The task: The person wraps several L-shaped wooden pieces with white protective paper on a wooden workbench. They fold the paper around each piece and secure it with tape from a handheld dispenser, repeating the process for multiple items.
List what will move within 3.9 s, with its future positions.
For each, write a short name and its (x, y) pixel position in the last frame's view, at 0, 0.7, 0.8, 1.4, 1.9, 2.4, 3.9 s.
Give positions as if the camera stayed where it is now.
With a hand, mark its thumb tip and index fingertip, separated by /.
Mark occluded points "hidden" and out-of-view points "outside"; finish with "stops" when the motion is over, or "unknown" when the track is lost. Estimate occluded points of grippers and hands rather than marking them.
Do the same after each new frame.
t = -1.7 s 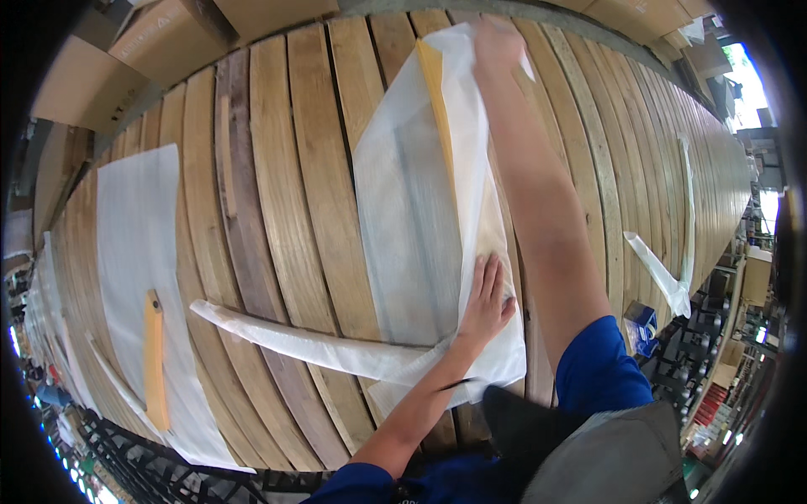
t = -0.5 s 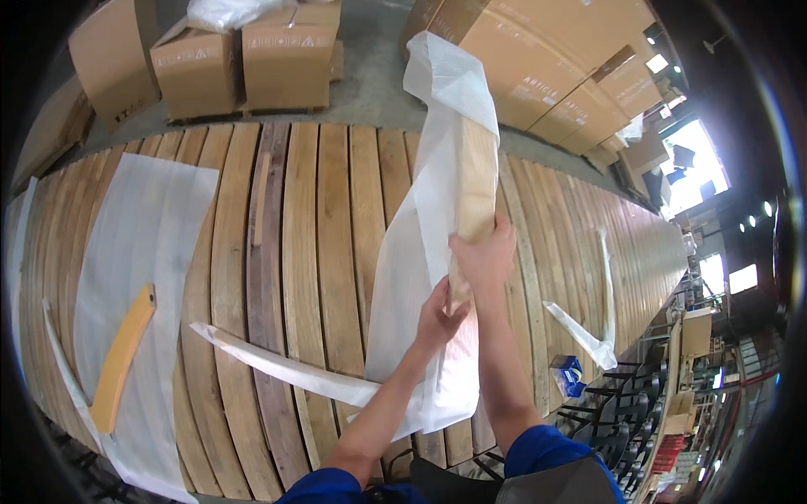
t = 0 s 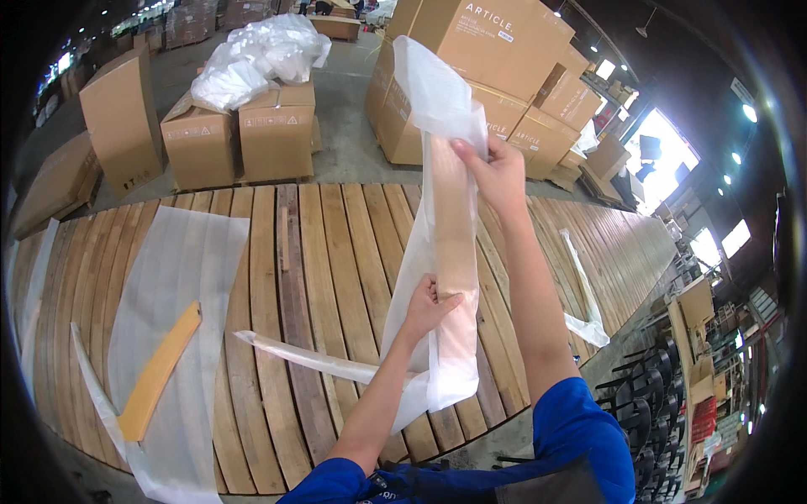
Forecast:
L-shaped wooden piece: (454, 271) (430, 278) (424, 277) (427, 283) (431, 303) (450, 326) (435, 337)
white wrapping sheet: (435, 239) (395, 195) (392, 205) (416, 222) (447, 203) (508, 249) (409, 315)
left hand: (463, 296)/(449, 279) (458, 329)/(447, 301) (458, 332)/(447, 303) (461, 348)/(455, 320) (448, 335)/(432, 299) (460, 293)/(414, 248) (351, 287)/(362, 256)
right hand: (461, 144)/(469, 140) (407, 90)/(401, 100) (386, 98)/(380, 106) (333, 171)/(338, 171) (491, 105)/(488, 107) (557, 201)/(547, 191) (336, 216)/(298, 272)

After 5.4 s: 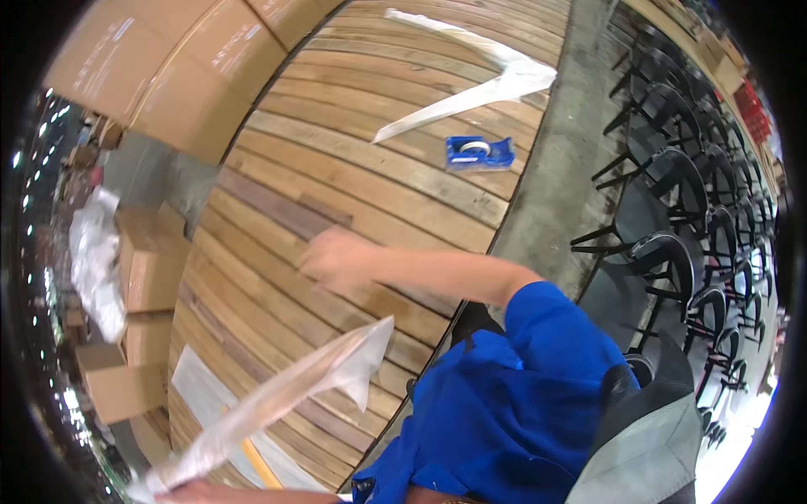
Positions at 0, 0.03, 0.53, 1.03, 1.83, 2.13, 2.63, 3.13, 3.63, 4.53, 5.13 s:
L-shaped wooden piece: (288, 388) (286, 388) (277, 390) (271, 386) (211, 424) (214, 434) (208, 391) (243, 274) (306, 252) (343, 326) (331, 332)
white wrapping sheet: (277, 397) (276, 395) (263, 400) (254, 399) (207, 426) (206, 426) (187, 356) (218, 247) (287, 211) (338, 310) (323, 313)
blue tape dispenser: (479, 154) (479, 154) (464, 168) (443, 191) (436, 186) stops
left hand: (142, 416)/(132, 425) (142, 414)/(133, 423) (137, 445)/(127, 449) (141, 475)/(134, 467) (154, 479)/(138, 457) (160, 477)/(147, 449) (142, 438)/(133, 415) (256, 338)/(261, 324) (347, 325)/(342, 320) (348, 370)/(343, 367) (356, 374)/(349, 369)
right hand: (302, 327)/(289, 317) (334, 280)/(323, 267) (457, 176)/(465, 163) (455, 206)/(459, 213) (438, 247)/(447, 253) (173, 428)/(187, 423) (134, 428)/(153, 416) (304, 340)/(283, 298) (313, 301)/(310, 277) (334, 291)/(355, 286) (363, 369)/(358, 360)

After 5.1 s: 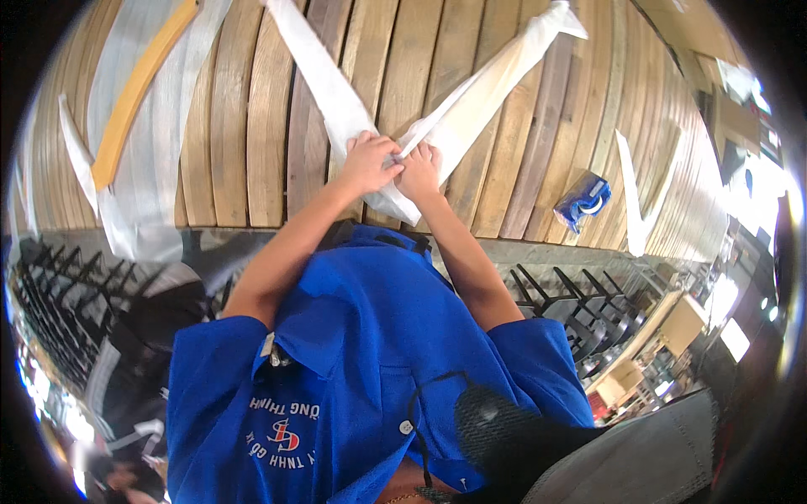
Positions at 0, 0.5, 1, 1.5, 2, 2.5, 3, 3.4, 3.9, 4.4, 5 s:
L-shaped wooden piece: (454, 130) (447, 137) (459, 126) (459, 126) (459, 126) (459, 126) (464, 124) (483, 129) (559, 327) (577, 355) (620, 322)
white wrapping sheet: (472, 111) (470, 113) (480, 102) (480, 102) (480, 102) (480, 102) (494, 90) (519, 99) (572, 379) (545, 397) (648, 353)
left hand: (395, 170)/(391, 156) (388, 163)/(387, 156) (362, 158)/(362, 150) (368, 171)/(375, 158) (380, 191)/(391, 167) (384, 197)/(401, 168) (341, 92)/(295, 98) (351, 86)/(311, 87) (521, 265)/(520, 197) (599, 339)/(630, 312) (615, 287)/(629, 262)
right hand: (393, 169)/(396, 155) (509, 209)/(509, 207) (575, 201)/(566, 203) (556, 220)/(548, 223) (419, 162)/(420, 168) (413, 175)/(428, 190) (457, 107)/(487, 125) (477, 112)/(511, 136) (566, 339)/(575, 343) (571, 380)/(570, 374) (646, 337)/(647, 352)

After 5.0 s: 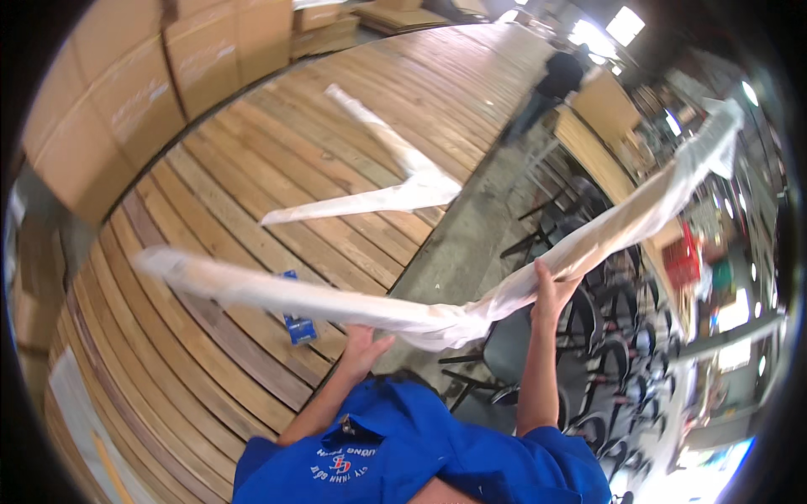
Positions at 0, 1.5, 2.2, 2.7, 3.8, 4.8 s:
L-shaped wooden piece: (504, 300) (393, 156) stops
white wrapping sheet: (574, 256) (373, 137) stops
blue tape dispenser: (298, 321) (298, 321) (238, 418) (210, 469) (183, 500) (179, 500)
L-shaped wooden piece: (113, 476) (113, 476) (113, 476) (113, 476) (113, 476) (129, 498)
left hand: (388, 340)/(369, 302) (375, 394)/(378, 395) unknown
right hand: (538, 263)/(573, 255) (320, 285)/(322, 279) (266, 342)/(271, 322) (206, 458)/(203, 435) (176, 486)/(167, 473) outside/(139, 500)

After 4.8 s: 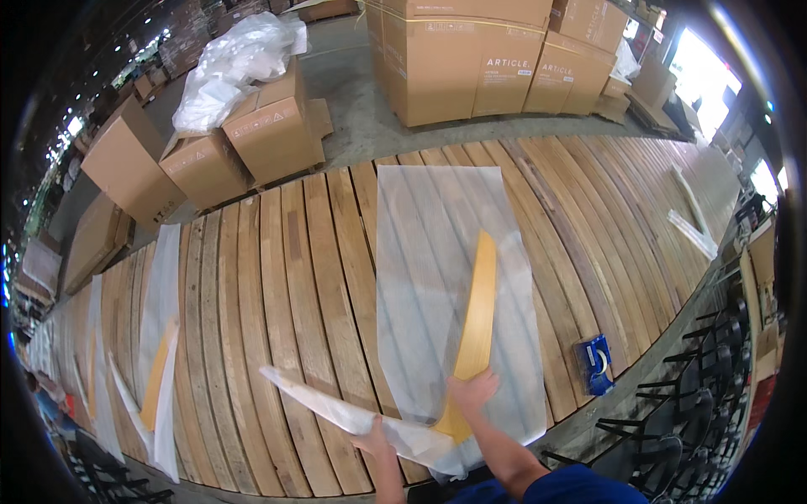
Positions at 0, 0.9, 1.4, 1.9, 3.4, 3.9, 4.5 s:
L-shaped wooden piece: (472, 359) (438, 278) stops
white wrapping sheet: (456, 302) (446, 310) (451, 305) (464, 317) (465, 255) (480, 260) (459, 242)
left hand: (380, 414)/(353, 424) (407, 426)/(386, 422) (413, 427)/(424, 424) (394, 433)/(403, 424) (453, 337)/(460, 315) (466, 317)/(466, 295) (456, 315)/(458, 296)
right hand: (454, 376)/(489, 365) (500, 368)/(526, 351) (501, 420)/(505, 419) (506, 391)/(495, 393) (500, 352)/(498, 319) (523, 354)/(529, 352) (485, 355)/(489, 348)

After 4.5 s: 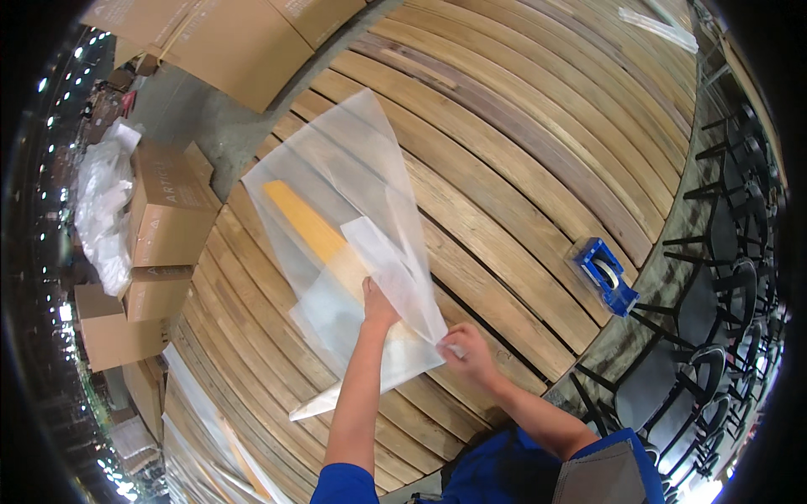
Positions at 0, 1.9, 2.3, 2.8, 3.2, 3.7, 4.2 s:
L-shaped wooden piece: (343, 262) (338, 256) (286, 309) (324, 435) (288, 479) (297, 503) (295, 503)
white wrapping sheet: (347, 239) (320, 277) (246, 284) (259, 452) (228, 485) outside (252, 489)
left hand: (405, 297)/(396, 274) (364, 282)/(339, 269) (301, 352)/(294, 321) (359, 460)/(321, 433) (332, 498)/(304, 483) outside/(281, 494) outside/(267, 488)
right hand: (441, 351)/(441, 341) (309, 256)/(320, 222) (262, 328)/(264, 292) (146, 420)/(149, 427) outside outside outside

